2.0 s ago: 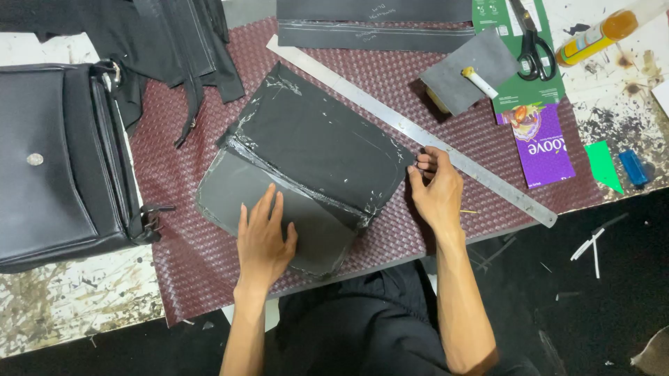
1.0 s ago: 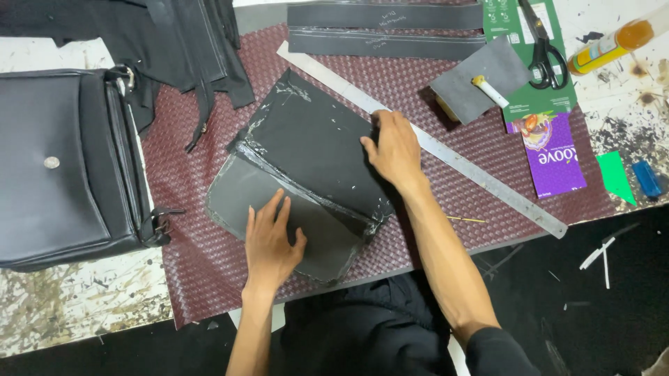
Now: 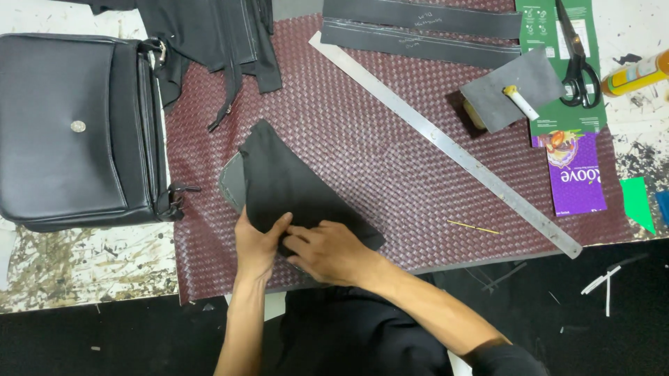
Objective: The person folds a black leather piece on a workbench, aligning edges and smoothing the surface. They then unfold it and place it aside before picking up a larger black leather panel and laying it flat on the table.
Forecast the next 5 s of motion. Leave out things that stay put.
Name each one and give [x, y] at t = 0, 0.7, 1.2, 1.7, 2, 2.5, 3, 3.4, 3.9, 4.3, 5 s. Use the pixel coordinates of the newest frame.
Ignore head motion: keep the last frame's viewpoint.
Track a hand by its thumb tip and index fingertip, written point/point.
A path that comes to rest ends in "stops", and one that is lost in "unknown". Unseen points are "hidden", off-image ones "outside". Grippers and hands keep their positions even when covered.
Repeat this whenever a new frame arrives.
black leather piece with fabric lining: [295, 198] [293, 201] [292, 198] [293, 198] [290, 201] [281, 209] [280, 213] [279, 213] [277, 213] [297, 203] [301, 203]
left hand: [295, 212]/[276, 196] [275, 231]/[249, 206] [273, 240]/[240, 198] [274, 232]/[271, 225] [273, 237]/[261, 217] [262, 234]/[245, 216] [252, 243]/[232, 228] [248, 245]/[230, 228] [249, 241]/[231, 225] [271, 228]/[253, 209] [271, 231]/[249, 214]
right hand: [287, 256]/[287, 242] [357, 191]/[351, 187] [379, 221]/[371, 209] [356, 231]/[352, 205] [349, 199]/[345, 189] [320, 197]/[319, 206] [323, 201]/[319, 195] [310, 199]/[306, 203] [307, 202]/[304, 203] [326, 190]/[322, 187] [331, 193]/[333, 190]

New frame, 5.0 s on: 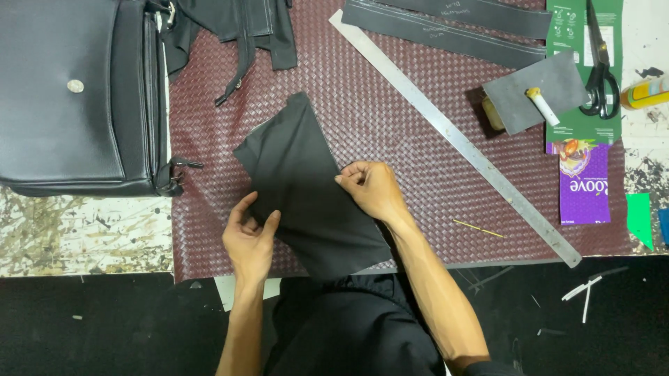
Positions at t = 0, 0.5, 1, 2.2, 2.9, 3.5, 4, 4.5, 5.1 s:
left hand: [274, 216]/[252, 197] [282, 209]/[253, 195] [260, 218]/[245, 206] [285, 211]/[264, 192] [285, 211]/[264, 192] [280, 209]/[255, 189] [260, 182]/[240, 180] [259, 160]/[250, 144] [248, 148]/[243, 139]
right hand: [340, 183]/[341, 180] [337, 186]/[339, 178] [341, 178]/[338, 177] [350, 175]/[350, 163] [318, 198]/[314, 194] [302, 209]/[290, 206] stops

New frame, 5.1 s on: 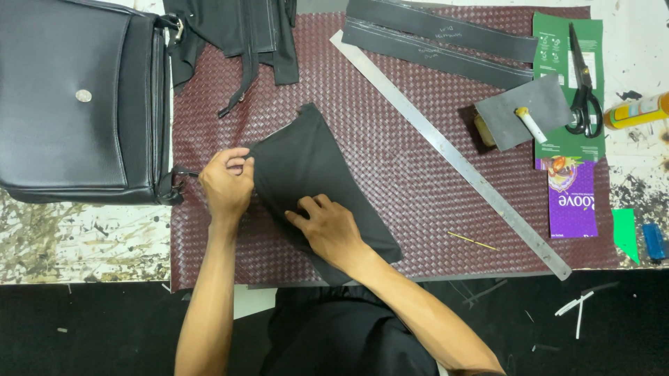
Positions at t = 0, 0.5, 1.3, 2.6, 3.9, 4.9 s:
black leather piece with fabric lining: [316, 194] [313, 195] [317, 198] [340, 196] [320, 205] [315, 210]
left hand: [251, 160]/[247, 151] [249, 160]/[244, 151] [247, 159]/[240, 147] [320, 214]/[286, 172] [312, 183]/[311, 136] [338, 259]/[327, 221]
right hand: [302, 218]/[289, 215] [309, 211]/[302, 199] [325, 173]/[330, 143] [373, 187]/[374, 164] [401, 273]/[399, 265] [359, 247]/[355, 238]

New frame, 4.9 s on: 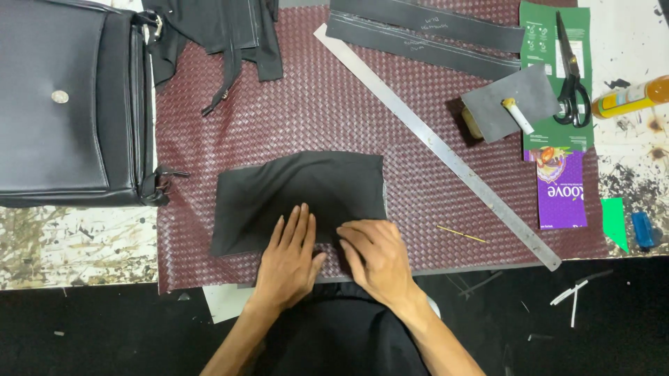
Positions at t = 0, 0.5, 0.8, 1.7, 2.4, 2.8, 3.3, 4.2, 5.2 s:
left hand: [325, 253]/[313, 216] [306, 222]/[306, 193] [304, 231]/[298, 197] [321, 208]/[313, 175] [328, 209]/[313, 173] [321, 198]/[311, 171] [324, 201]/[311, 169] [331, 204]/[315, 169] [347, 223]/[330, 173]
right hand: [343, 240]/[339, 231] [328, 258]/[315, 239] [330, 253]/[314, 235] [392, 206]/[398, 190] [395, 180]/[399, 168] [374, 161]/[377, 151] [369, 161]/[371, 160] [364, 179]/[365, 179] [379, 215]/[388, 194]

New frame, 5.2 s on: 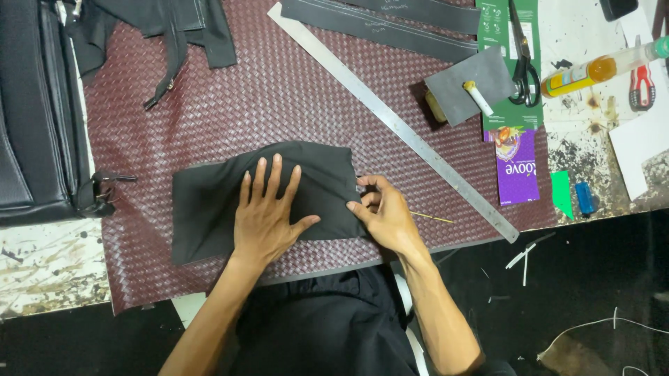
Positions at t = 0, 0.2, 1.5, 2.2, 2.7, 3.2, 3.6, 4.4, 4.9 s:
left hand: [321, 219]/[299, 168] [324, 226]/[301, 169] [323, 234]/[297, 171] [322, 239]/[299, 172] [316, 222]/[297, 172] [295, 223]/[293, 181] [287, 223]/[292, 191] [285, 227]/[293, 186] [282, 265]/[281, 239]
right hand: [352, 207]/[360, 185] [349, 212]/[358, 193] [354, 221]/[360, 206] [355, 223]/[362, 221] [355, 227]/[363, 222] [357, 228]/[364, 219] [353, 234]/[362, 229] [355, 224]/[363, 224] [351, 219]/[363, 211]

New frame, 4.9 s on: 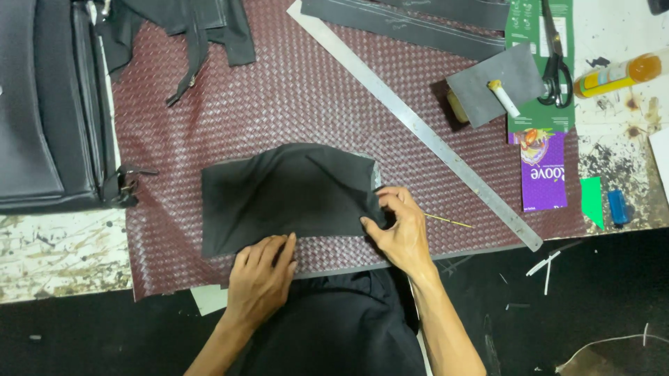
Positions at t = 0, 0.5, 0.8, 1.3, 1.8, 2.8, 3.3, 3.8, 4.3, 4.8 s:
left hand: [294, 261]/[293, 236] [314, 268]/[301, 233] [320, 273]/[305, 232] [324, 274]/[307, 231] [333, 202]/[340, 175] [366, 209]/[367, 165] [370, 220]/[376, 164] [378, 214]/[375, 160] [356, 212]/[360, 164] [345, 187]/[352, 153]
right hand: [364, 218]/[376, 211] [345, 173]/[355, 170] [354, 149]/[365, 137] [358, 146]/[385, 115] [357, 151]/[386, 120] [380, 220]/[392, 207] [370, 233]/[374, 222] [372, 252]/[369, 231] [367, 239]/[370, 232] [344, 220]/[360, 190]

